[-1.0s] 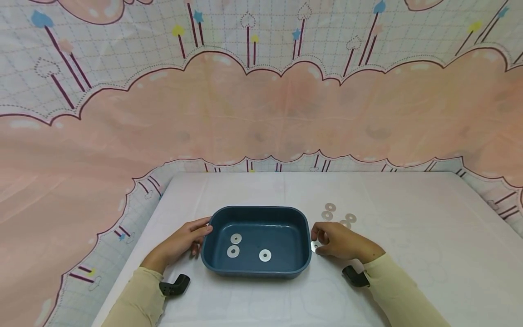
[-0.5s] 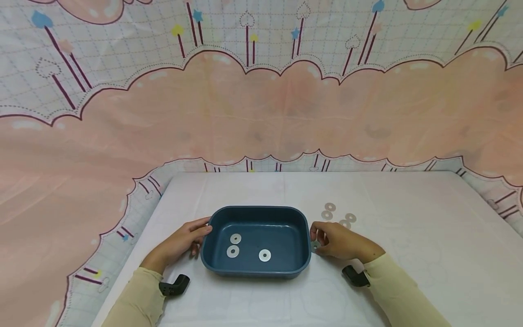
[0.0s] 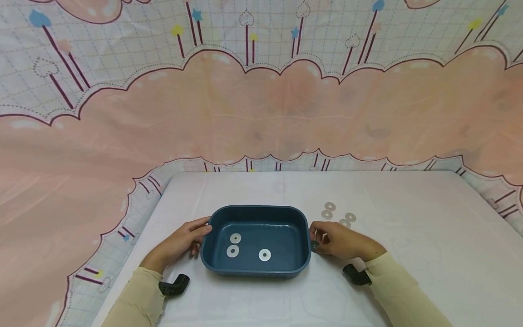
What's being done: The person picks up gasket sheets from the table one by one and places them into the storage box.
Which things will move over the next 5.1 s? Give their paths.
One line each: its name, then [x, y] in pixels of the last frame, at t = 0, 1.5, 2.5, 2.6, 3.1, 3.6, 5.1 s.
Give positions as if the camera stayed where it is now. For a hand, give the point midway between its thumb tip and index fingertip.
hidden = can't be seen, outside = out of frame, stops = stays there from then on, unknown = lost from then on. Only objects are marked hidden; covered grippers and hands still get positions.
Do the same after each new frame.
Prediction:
round metal gasket: [315, 245] [283, 207] [252, 219] [250, 222] [243, 234] [244, 246] [245, 253]
right hand: [308, 245] [276, 208] [245, 218] [243, 221] [236, 233] [237, 243] [240, 242]

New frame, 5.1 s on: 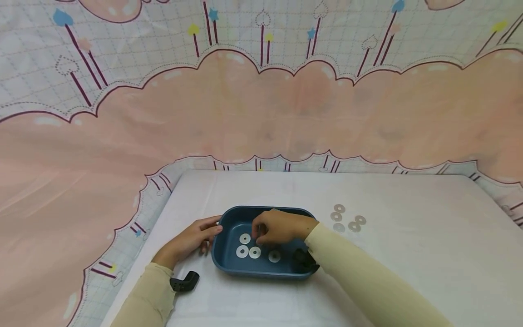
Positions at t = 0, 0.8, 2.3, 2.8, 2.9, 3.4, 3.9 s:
right hand: [250, 242] [284, 236] [332, 226] [333, 229] stops

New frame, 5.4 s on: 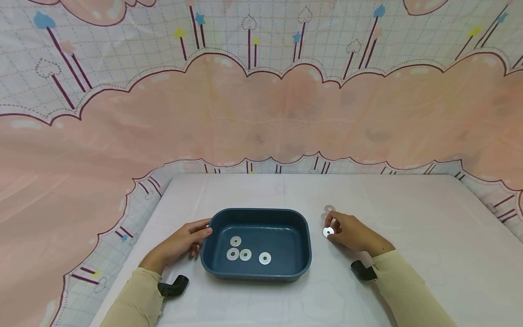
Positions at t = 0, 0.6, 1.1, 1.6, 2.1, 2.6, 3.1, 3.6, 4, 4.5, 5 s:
round metal gasket: [328, 233] [325, 233] [320, 218] [299, 213] [272, 213] [258, 215] [249, 222] [246, 228] [246, 237] [247, 240] [247, 241]
right hand: [321, 233] [319, 233] [313, 220] [292, 215] [265, 213] [250, 215] [242, 221] [239, 228] [239, 236] [241, 239] [241, 241]

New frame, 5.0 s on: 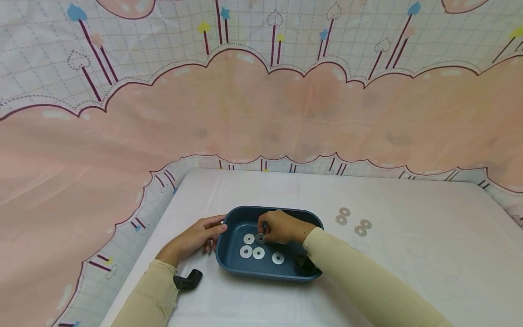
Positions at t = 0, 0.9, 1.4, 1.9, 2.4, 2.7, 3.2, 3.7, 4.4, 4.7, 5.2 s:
right hand: [256, 238] [256, 238] [272, 226] [297, 222] [320, 224] [329, 223] [342, 221] [351, 228] [355, 233] stops

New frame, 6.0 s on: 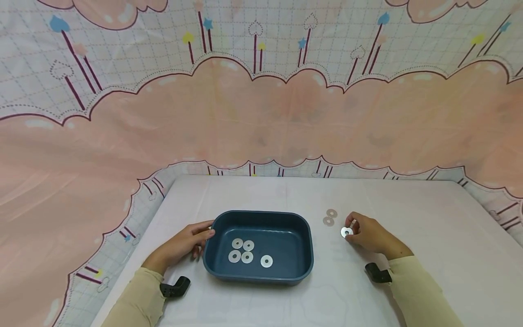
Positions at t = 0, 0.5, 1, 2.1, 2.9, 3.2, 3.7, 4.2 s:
round metal gasket: [346, 233] [346, 232] [345, 232] [301, 223] [270, 235] [269, 239] [269, 236] [268, 232]
right hand: [340, 234] [340, 233] [338, 233] [294, 225] [263, 235] [261, 239] [263, 236] [261, 233]

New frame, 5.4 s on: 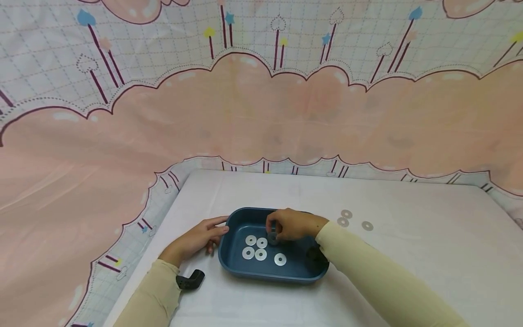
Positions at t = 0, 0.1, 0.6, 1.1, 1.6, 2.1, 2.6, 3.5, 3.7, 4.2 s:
right hand: [266, 237] [266, 238] [267, 242] [269, 240] [276, 228] [302, 219] [332, 217] [359, 219] [361, 222] [363, 225]

